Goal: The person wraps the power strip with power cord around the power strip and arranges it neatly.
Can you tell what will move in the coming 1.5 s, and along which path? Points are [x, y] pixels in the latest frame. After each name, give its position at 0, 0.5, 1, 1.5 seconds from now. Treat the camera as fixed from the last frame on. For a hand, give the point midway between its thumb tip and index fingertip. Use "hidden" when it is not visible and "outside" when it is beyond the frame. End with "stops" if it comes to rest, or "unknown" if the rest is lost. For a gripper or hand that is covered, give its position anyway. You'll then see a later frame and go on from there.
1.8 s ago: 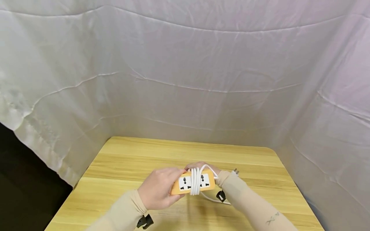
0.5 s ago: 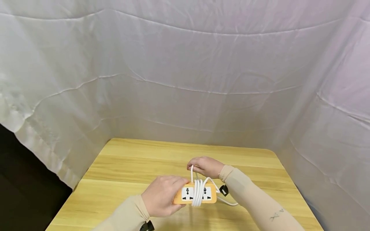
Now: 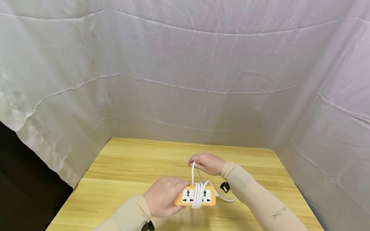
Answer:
orange power strip with white cord: [195, 196] [194, 194] [192, 187] hidden
left hand: [189, 195] [187, 194] [184, 189] unknown

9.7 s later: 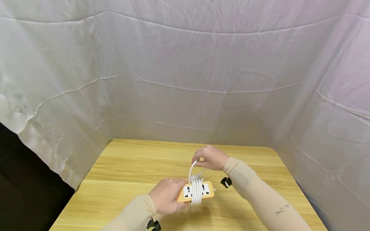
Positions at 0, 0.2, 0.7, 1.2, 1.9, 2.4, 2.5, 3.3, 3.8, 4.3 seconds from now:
orange power strip with white cord: [195, 191] [194, 188] [189, 179] [186, 175] [182, 163] [182, 159] [182, 159] [177, 154] [180, 155] [185, 160]
left hand: [190, 196] [188, 194] [183, 185] [181, 181] [179, 170] [179, 166] [178, 166] [175, 162] [177, 162] [182, 168]
right hand: [194, 165] [194, 165] [192, 167] [190, 169] [187, 173] [187, 180] [187, 181] [190, 193] stops

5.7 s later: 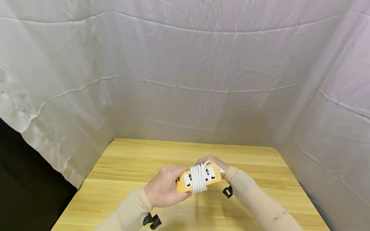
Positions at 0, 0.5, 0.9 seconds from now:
orange power strip with white cord: [198, 178] [202, 189] [203, 195]
left hand: [193, 184] [195, 192] [196, 198]

